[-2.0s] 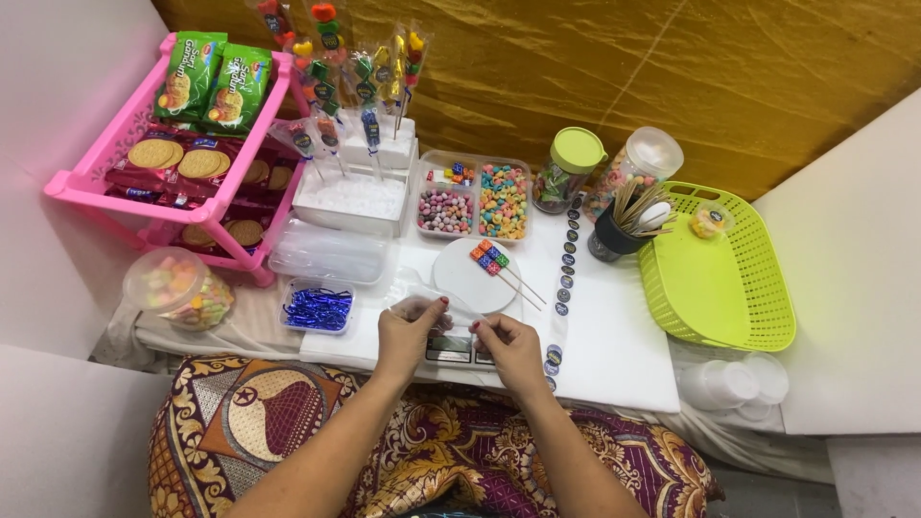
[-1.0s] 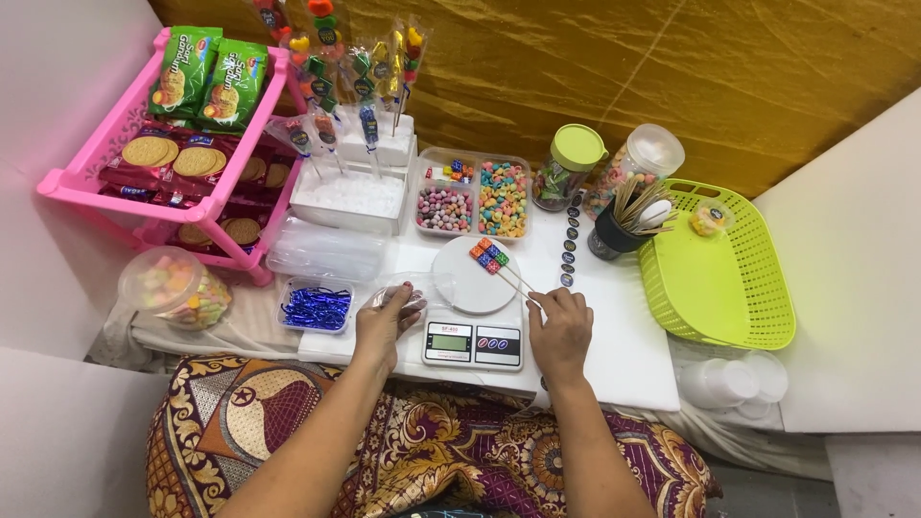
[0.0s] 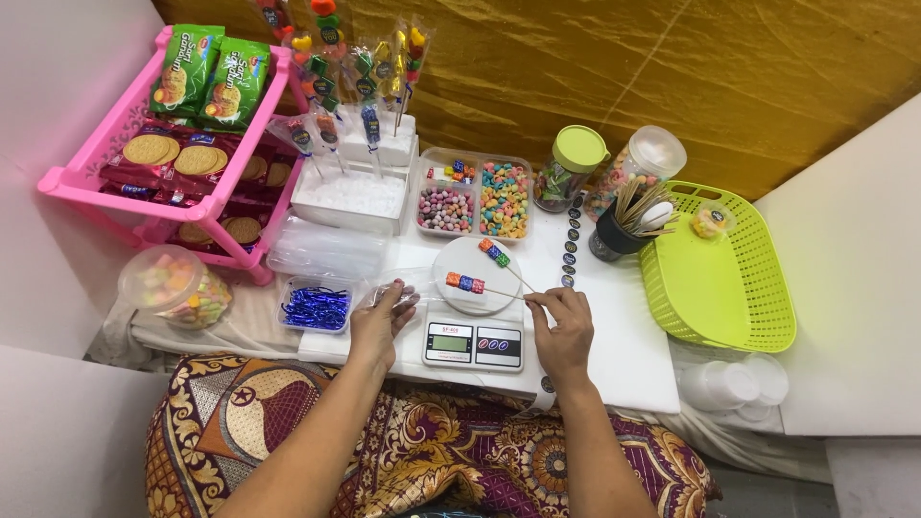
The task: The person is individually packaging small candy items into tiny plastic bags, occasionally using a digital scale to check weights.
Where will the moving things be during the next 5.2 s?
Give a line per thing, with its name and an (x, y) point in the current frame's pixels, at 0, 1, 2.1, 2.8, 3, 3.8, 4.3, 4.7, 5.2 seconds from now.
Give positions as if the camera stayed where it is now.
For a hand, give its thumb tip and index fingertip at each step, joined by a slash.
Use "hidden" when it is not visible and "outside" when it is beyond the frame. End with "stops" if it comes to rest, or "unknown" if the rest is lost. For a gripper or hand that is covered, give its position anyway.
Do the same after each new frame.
small clear plastic bag: (406, 286) (408, 287) (426, 293) stops
orange, blue and red candy skewer: (473, 285) (474, 286) (435, 296) (427, 295) (430, 295) (427, 293) (424, 290) stops
left hand: (399, 283)/(397, 288) (410, 287)/(414, 286) (450, 311)/(438, 306) (465, 319)/(451, 298) (465, 322)/(453, 300) (449, 296)/(450, 306) (442, 297)/(447, 302) (447, 309)/(444, 304) (432, 292)/(443, 293)
right hand: (530, 300)/(525, 301) (530, 299)/(525, 300) (491, 315)/(487, 315) (483, 320)/(482, 321) stops

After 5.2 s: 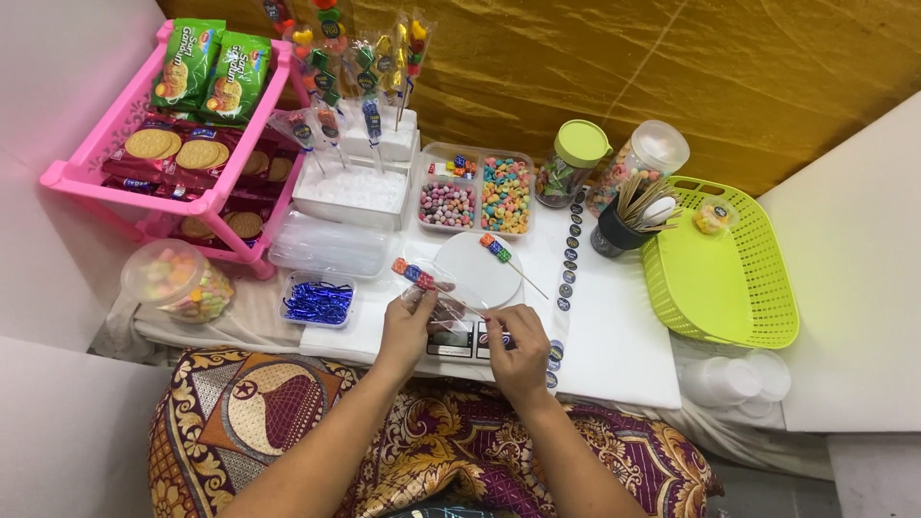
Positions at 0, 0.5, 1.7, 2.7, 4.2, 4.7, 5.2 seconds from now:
small clear plastic bag: (432, 288) (458, 299) (453, 303) (452, 300) (473, 290) (457, 296) (449, 297)
orange, blue and red candy skewer: (423, 279) (463, 303) (455, 305) (455, 302) (479, 294) (461, 299) (453, 300)
left hand: (435, 287)/(446, 288) (472, 321)/(475, 323) (467, 320)/(463, 321) (468, 319)/(457, 304) (477, 328)/(474, 315) (475, 324)/(467, 318) (469, 321)/(461, 315)
right hand: (489, 313)/(482, 317) (484, 313)/(480, 309) (490, 315)/(481, 311) (476, 318)/(472, 311) (497, 310)/(492, 310) (481, 315)/(475, 313) (470, 322)/(467, 312)

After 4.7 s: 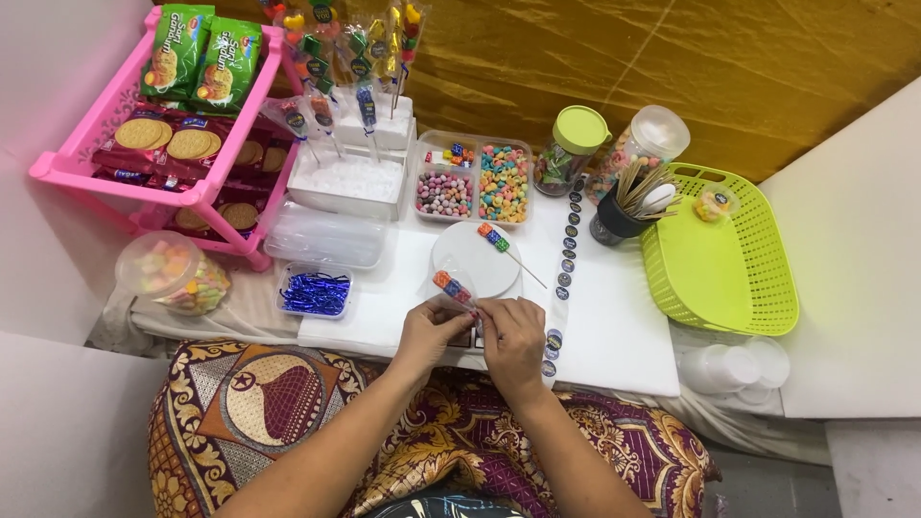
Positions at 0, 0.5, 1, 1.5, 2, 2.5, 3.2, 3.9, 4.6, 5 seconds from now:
small clear plastic bag: (455, 289) (447, 290) (455, 289) (470, 280) (471, 280) (467, 285) (441, 307) (455, 291) (436, 324) (423, 345)
orange, blue and red candy skewer: (459, 292) (451, 293) (462, 293) (478, 285) (479, 285) (475, 289) (448, 307) (463, 294) (444, 323) (432, 341)
blue twist tie: hidden hidden hidden hidden hidden (362, 251) (460, 321) (473, 311) (460, 324) (453, 332)
left hand: (474, 317)/(466, 311) (468, 314)/(460, 308) (472, 315)/(464, 311) (312, 299)/(316, 290) (306, 282)/(320, 276) (349, 268)/(345, 245) (458, 320)/(456, 293) (470, 324)/(467, 323) (454, 309)/(456, 307) (443, 326)/(446, 328)
right hand: (479, 308)/(473, 306) (468, 315)/(466, 305) (488, 308)/(478, 302) (503, 301)/(494, 296) (503, 300)/(495, 295) (500, 303)/(490, 299) (475, 318)/(472, 306) (489, 311)/(482, 308) (476, 319)/(467, 318) (469, 336)/(461, 342)

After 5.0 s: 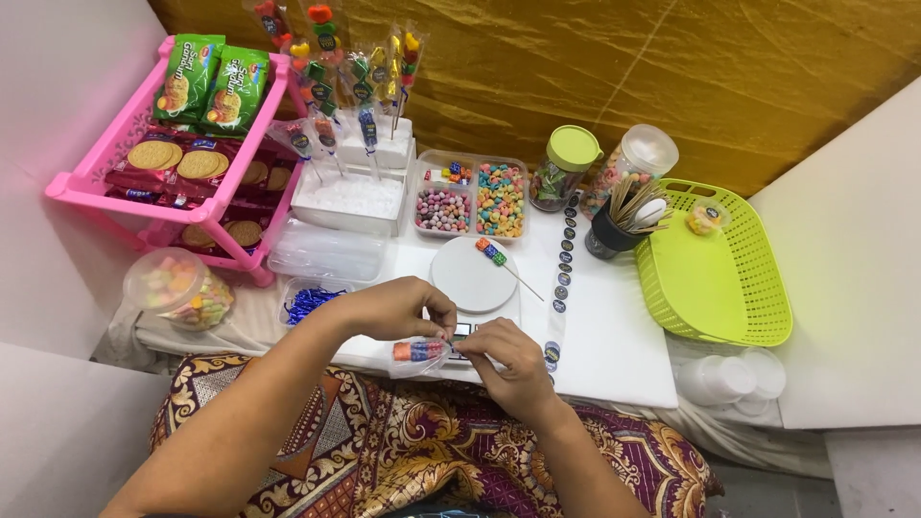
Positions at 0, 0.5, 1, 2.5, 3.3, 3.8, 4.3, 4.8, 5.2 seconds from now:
small clear plastic bag: (419, 355) (454, 305) (453, 301) (456, 322) (457, 301) (454, 300) (456, 299) stops
orange, blue and red candy skewer: (427, 351) (463, 308) (461, 304) (459, 323) (461, 304) stops
blue twist tie: (448, 342) (483, 325) (481, 320) (467, 335) (474, 325) stops
left hand: (438, 337)/(441, 339) (486, 334)/(480, 334) (488, 330)/(487, 329) (451, 321)/(454, 309) (473, 331)/(470, 333) (464, 327)/(468, 331) (466, 325)/(473, 318) (466, 323)/(466, 326) (468, 325)/(465, 337)
right hand: (463, 346)/(455, 352) (493, 324)/(483, 321) (492, 322)/(480, 317) (471, 329)/(464, 336) (478, 324)/(471, 318) (479, 323)/(471, 320) (480, 325)/(471, 326) (474, 324)/(464, 320) (478, 323)/(468, 317)

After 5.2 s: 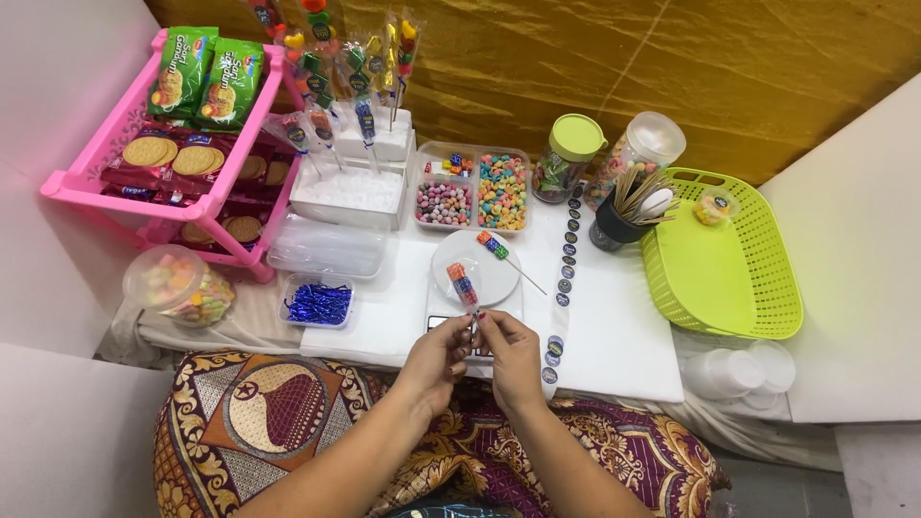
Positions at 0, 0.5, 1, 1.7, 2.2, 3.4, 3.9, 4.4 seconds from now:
small clear plastic bag: (463, 288) (460, 288) (439, 295) (450, 296) (453, 292) (441, 295) (431, 295) (426, 296)
orange, blue and red candy skewer: (466, 292) (463, 292) (441, 295) (450, 296) (453, 292) (443, 296) (431, 294) (428, 294)
blue twist tie: (475, 317) (473, 313) (455, 316) (457, 321) (460, 317) (456, 318) (447, 318) (447, 318)
left hand: (469, 318)/(467, 330) (461, 310)/(457, 298) (442, 301)/(435, 304) (449, 334)/(440, 287) (441, 335)/(445, 286) (451, 312)/(439, 298) (443, 299)/(430, 296) (439, 300)/(428, 298)
right hand: (480, 316)/(469, 310) (482, 314)/(471, 315) (466, 323)/(458, 320) (469, 328)/(468, 327) (473, 318)/(469, 320) (458, 350)/(458, 338) (461, 335)/(460, 334) (458, 338)/(454, 333)

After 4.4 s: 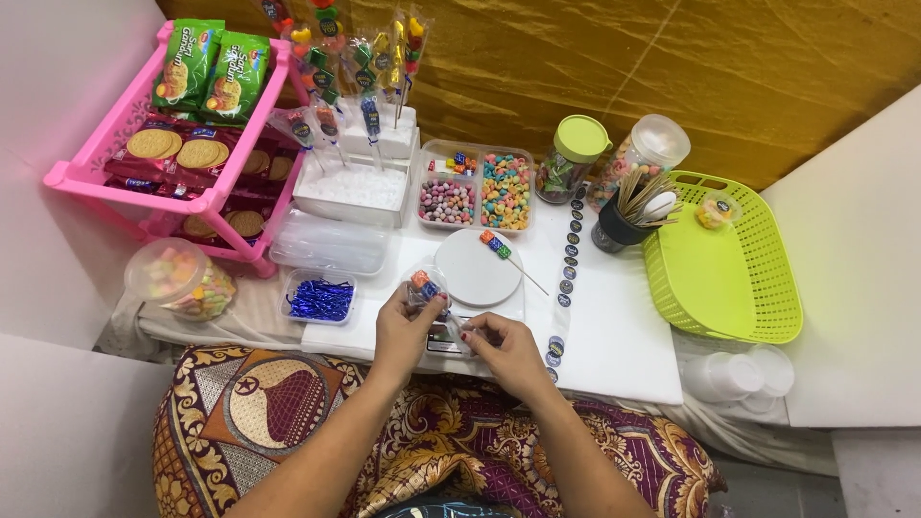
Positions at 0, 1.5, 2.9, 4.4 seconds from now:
small clear plastic bag: (430, 294) (474, 285) (474, 285) (485, 289)
orange, blue and red candy skewer: (432, 292) (474, 285) (474, 285) (485, 289)
blue twist tie: (450, 317) (482, 302) (482, 302) (485, 310)
round dark sticker: hidden hidden (572, 319) (524, 302)
left hand: (444, 298)/(433, 296) (446, 307)/(444, 285) (548, 417)/(561, 372) (488, 307)/(481, 283)
right hand: (462, 336)/(458, 332) (544, 296)/(533, 295) (580, 320)/(579, 319) (529, 307)/(522, 301)

